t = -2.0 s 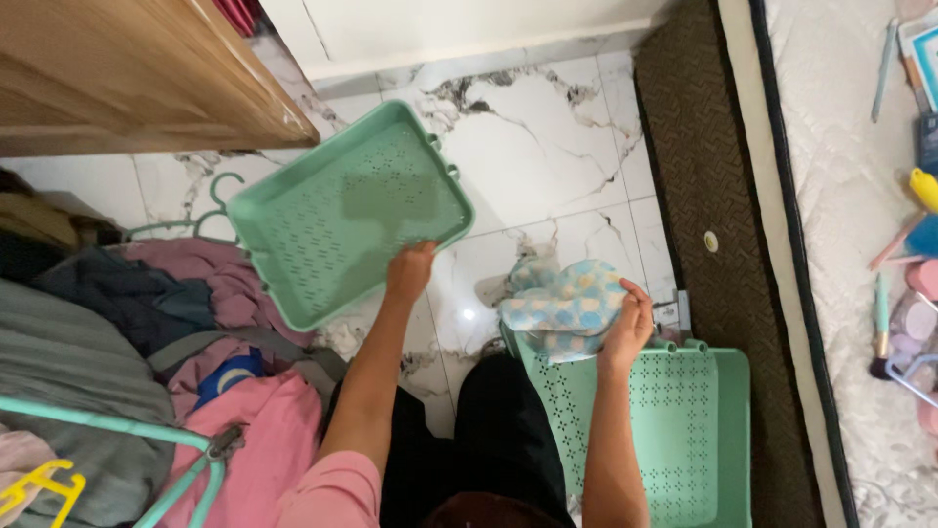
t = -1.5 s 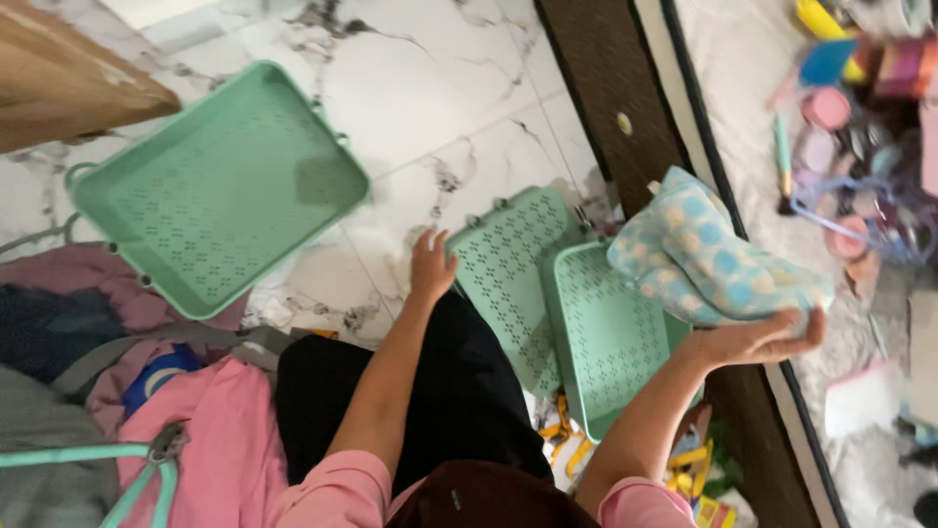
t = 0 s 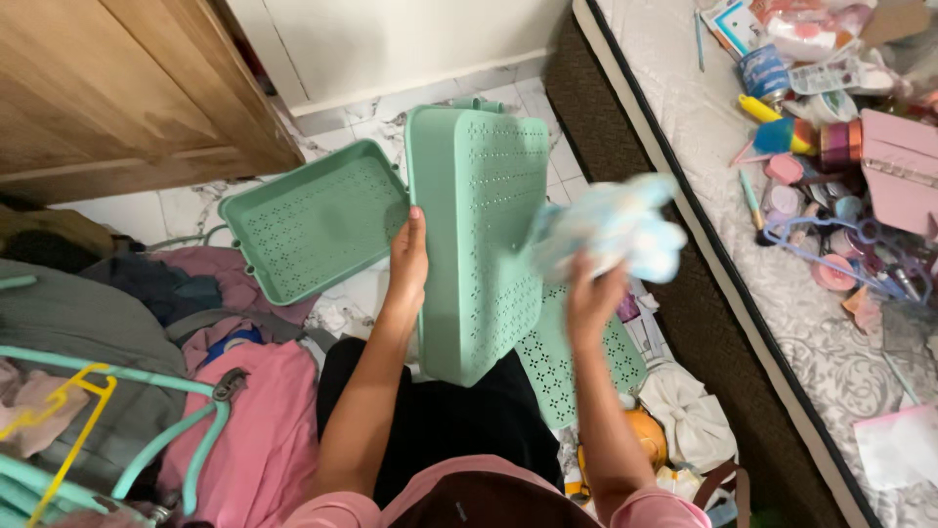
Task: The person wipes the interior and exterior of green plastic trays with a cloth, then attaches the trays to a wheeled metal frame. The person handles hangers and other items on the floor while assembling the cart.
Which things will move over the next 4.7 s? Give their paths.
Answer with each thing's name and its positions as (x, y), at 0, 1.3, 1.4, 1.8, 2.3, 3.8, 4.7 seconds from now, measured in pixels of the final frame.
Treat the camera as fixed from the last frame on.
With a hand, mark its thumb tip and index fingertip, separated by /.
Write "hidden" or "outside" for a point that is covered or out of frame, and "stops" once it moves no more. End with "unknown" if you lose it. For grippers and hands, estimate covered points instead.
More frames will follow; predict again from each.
green perforated plastic tray: (481, 239) (437, 214) (393, 215) (367, 210) (377, 232) (496, 230) (525, 272)
blue and white dotted cloth: (608, 232) (514, 228) (499, 237) (483, 294) (527, 269) (559, 108) hidden
left hand: (420, 213)/(446, 216) (334, 248)/(359, 252) (298, 244)/(328, 227) (287, 246)/(302, 230) (316, 239)/(314, 224) (470, 356)/(460, 334) (420, 314)/(449, 305)
right hand: (579, 253)/(616, 234) (522, 145)/(513, 151) (505, 183)/(499, 190) (514, 259)/(490, 246) (515, 277)/(531, 252) (526, 157)/(505, 163) (656, 198)/(625, 173)

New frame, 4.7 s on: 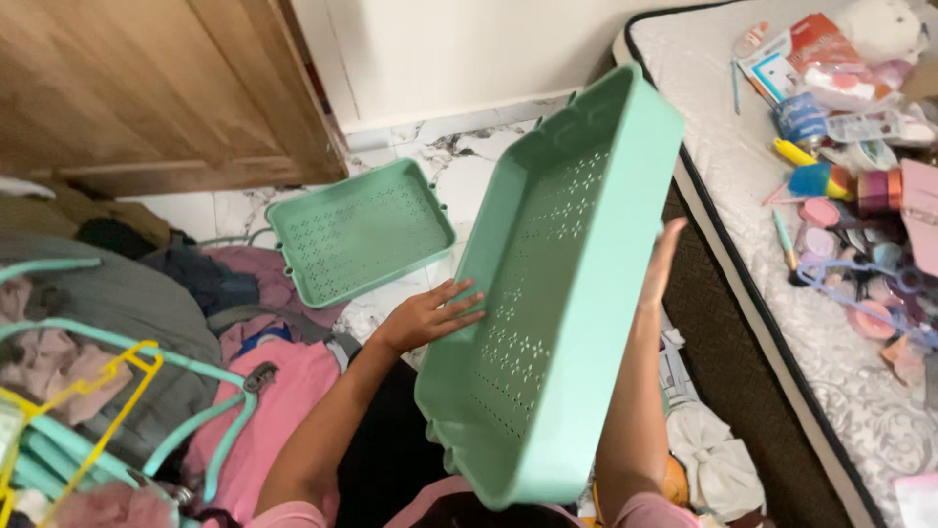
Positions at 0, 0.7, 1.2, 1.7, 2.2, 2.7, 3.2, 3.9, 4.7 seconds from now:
green perforated plastic tray: (361, 232) (361, 232) (361, 232) (361, 232) (361, 232) (285, 164) (395, 136) (461, 131) (393, 287)
green perforated plastic tray: (550, 293) (505, 326) (463, 226) (297, 293) (230, 439) (235, 398) (245, 339) (243, 360) (286, 296)
blue and white dotted cloth: hidden (658, 261) (509, 301) (489, 303) (469, 298) (453, 268) (455, 252) (428, 245) (413, 271)
left hand: (451, 318)/(480, 312) (430, 319)/(420, 279) (400, 278)/(366, 228) (268, 305)/(276, 214) (183, 355)/(188, 337) (204, 299)/(191, 275) (218, 374)/(173, 352) (184, 455)/(136, 464) (181, 363)/(168, 354)
right hand: (685, 223)/(655, 202) (694, 258)/(709, 250) (457, 335)/(452, 318) (434, 277)/(449, 244) (388, 273)/(389, 253) (380, 249)/(377, 246) (478, 191)/(477, 193) (455, 201)/(458, 195) (405, 197)/(399, 216)

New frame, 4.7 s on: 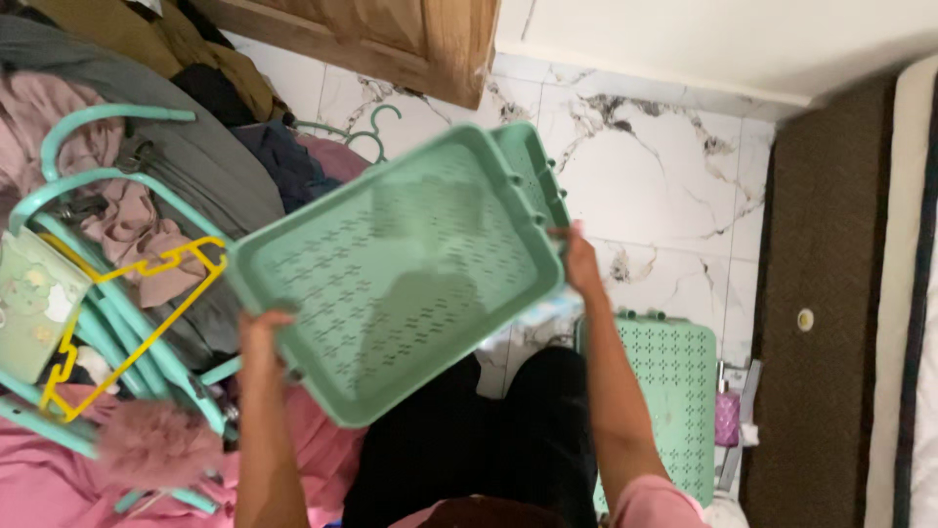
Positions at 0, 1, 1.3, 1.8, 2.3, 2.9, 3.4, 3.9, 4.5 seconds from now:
green perforated plastic tray: (399, 271) (478, 211) (518, 329) stops
green perforated plastic tray: (660, 403) (660, 403) (660, 403) (660, 403) (660, 403) (660, 391) (742, 412) (745, 345) (659, 209)
blue and white dotted cloth: (539, 312) (728, 408) outside outside outside (603, 526) outside outside (914, 426)
left hand: (280, 320)/(272, 300) (391, 259)/(355, 231) (543, 327)/(525, 292) (594, 409)/(601, 383) (578, 386)/(583, 374) (579, 383)/(586, 376) (595, 357)/(600, 350) (531, 250)/(547, 247) (615, 159)/(603, 172)
right hand: (574, 229)/(552, 237) (828, 452)/(825, 444) outside outside outside/(643, 523) (669, 498)/(654, 500) outside outside outside

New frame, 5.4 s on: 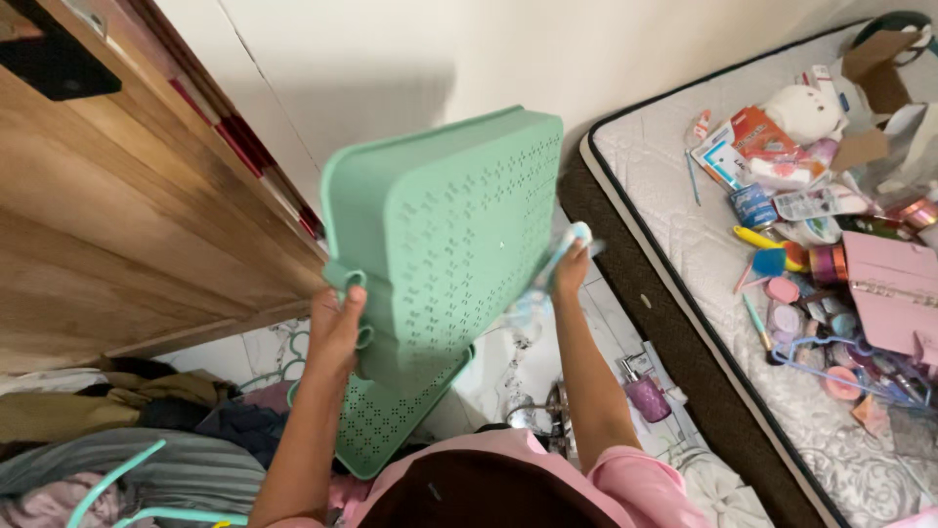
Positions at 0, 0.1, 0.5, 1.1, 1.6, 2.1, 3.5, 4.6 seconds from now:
green perforated plastic tray: (447, 242) (447, 247) (478, 279) (424, 194) (422, 216) (454, 247) (434, 343) (459, 344)
blue and white dotted cloth: (550, 271) (577, 256) (457, 197) (393, 248) (487, 232) (507, 261) (552, 252) (471, 286)
left hand: (358, 292)/(365, 296) (350, 284)/(358, 294) (410, 267)/(415, 260) (372, 258)/(381, 266) (390, 267)/(390, 270) (430, 313)/(422, 306) (406, 290)/(389, 261) (416, 284)/(404, 252)
right hand: (577, 237)/(573, 237) (597, 238)/(598, 234) (462, 244)/(467, 217) (418, 316)/(420, 287) (478, 249)/(488, 241) (526, 198)/(508, 206) (457, 254)/(479, 233) (467, 260)/(484, 240)

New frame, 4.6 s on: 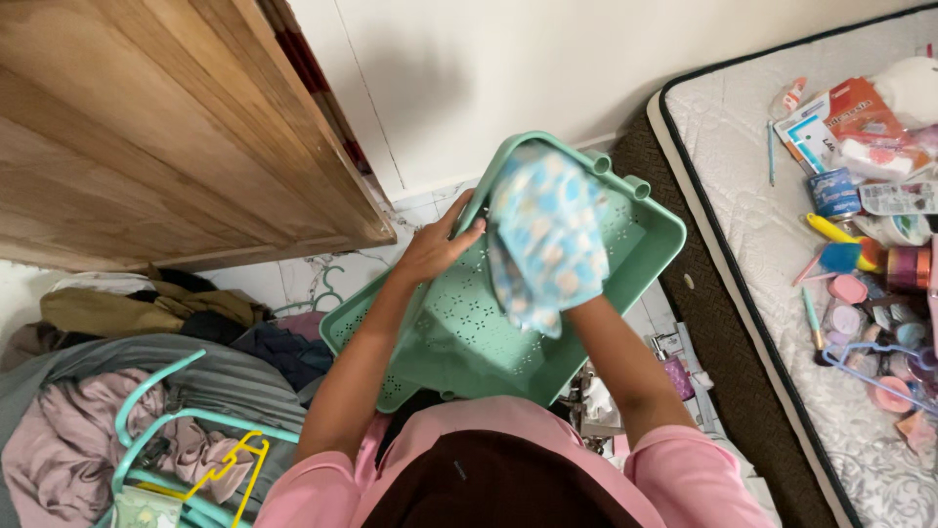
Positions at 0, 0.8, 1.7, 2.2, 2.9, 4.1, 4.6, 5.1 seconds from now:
green perforated plastic tray: (520, 293) (518, 249) (475, 161) (462, 248) (400, 257) (505, 302) (540, 305) (667, 400)
blue and white dotted cloth: (547, 235) (559, 254) (678, 323) (679, 338) stops
teal metal frame with caster wheels: (242, 425) (242, 425) (242, 425) (242, 425) (218, 463) (189, 521) outside outside
yellow plastic hanger: (220, 477) (220, 477) (220, 477) (220, 477) (220, 477) outside (253, 510) (253, 510)
left hand: (486, 224)/(473, 188) (484, 217)/(455, 173) (427, 163)/(378, 124) (390, 259)/(364, 225) (261, 456)/(225, 467) (261, 454)/(260, 453) outside (424, 488)/(439, 513)
right hand: (539, 206)/(562, 187) (540, 210)/(567, 198) (641, 296)/(673, 279) (535, 241)/(527, 240) (453, 287)/(437, 286) (542, 352)/(521, 339) (562, 354)/(540, 344) (620, 394)/(579, 379)

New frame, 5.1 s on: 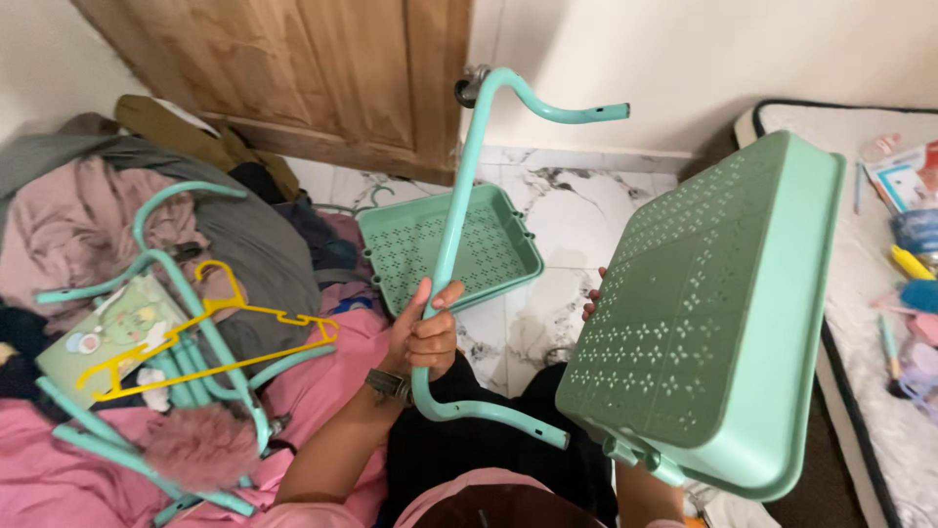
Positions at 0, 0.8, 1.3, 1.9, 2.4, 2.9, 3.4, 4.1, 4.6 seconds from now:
green perforated plastic tray: (701, 308) (725, 314) (763, 346) (679, 284) (676, 289) (675, 329) (679, 340) (686, 315) (652, 310)
teal metal frame with caster wheels: (456, 227) (546, 261) (547, 270) (614, 176) (576, 137) (547, 170) (545, 182) (564, 198) (538, 248)
left hand: (425, 281)/(433, 307) (517, 311)/(524, 335) (520, 301)/(518, 324) (582, 244)/(577, 239) (531, 183)/(505, 186) (505, 226)/(493, 242) (498, 240)/(478, 260) (518, 252)/(495, 277) (524, 262)/(510, 287)
right hand: (650, 292)/(606, 276) (673, 334)/(652, 320) (697, 328)/(677, 316) (685, 311)/(669, 305) (728, 337)/(725, 330) (760, 336)/(754, 326) (769, 329)/(759, 323) (763, 312)/(763, 314) (714, 322)/(744, 320)

